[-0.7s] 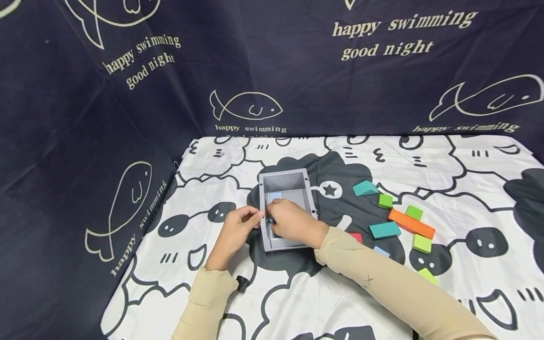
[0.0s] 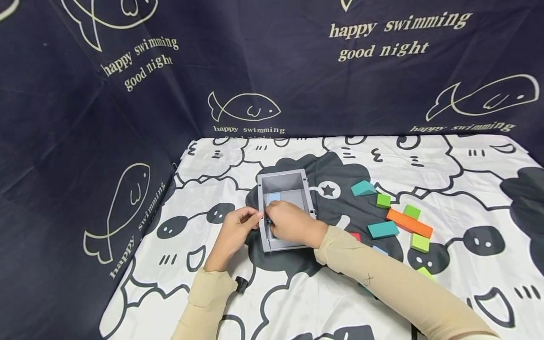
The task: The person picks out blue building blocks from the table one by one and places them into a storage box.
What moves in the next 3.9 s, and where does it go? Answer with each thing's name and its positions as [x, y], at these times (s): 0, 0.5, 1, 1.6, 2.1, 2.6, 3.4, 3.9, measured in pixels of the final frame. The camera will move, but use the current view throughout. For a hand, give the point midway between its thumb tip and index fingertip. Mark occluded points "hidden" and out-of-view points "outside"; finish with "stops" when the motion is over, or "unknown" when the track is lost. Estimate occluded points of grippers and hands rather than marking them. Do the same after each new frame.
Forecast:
light blue square block: [380, 251] [380, 251] [380, 251] [380, 251] [380, 251] [379, 253] [377, 251] [370, 231]
right hand: [276, 221] [275, 221] [298, 198] [352, 203] [377, 243] [381, 254] [381, 254] [375, 234]

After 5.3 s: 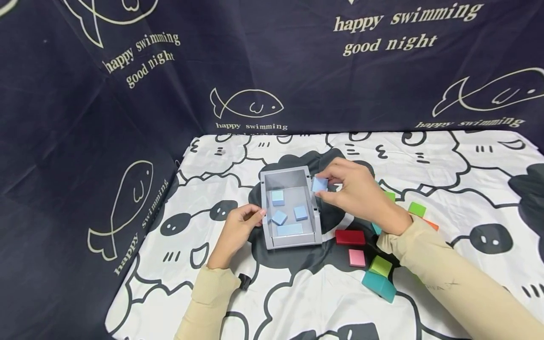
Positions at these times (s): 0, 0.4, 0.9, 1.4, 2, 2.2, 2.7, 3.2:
light blue square block: [320, 185] [306, 182] [295, 190] [286, 194] hidden hidden hidden hidden
right hand: [321, 188] [308, 185] [296, 191] [289, 194] [290, 196] [289, 199] stops

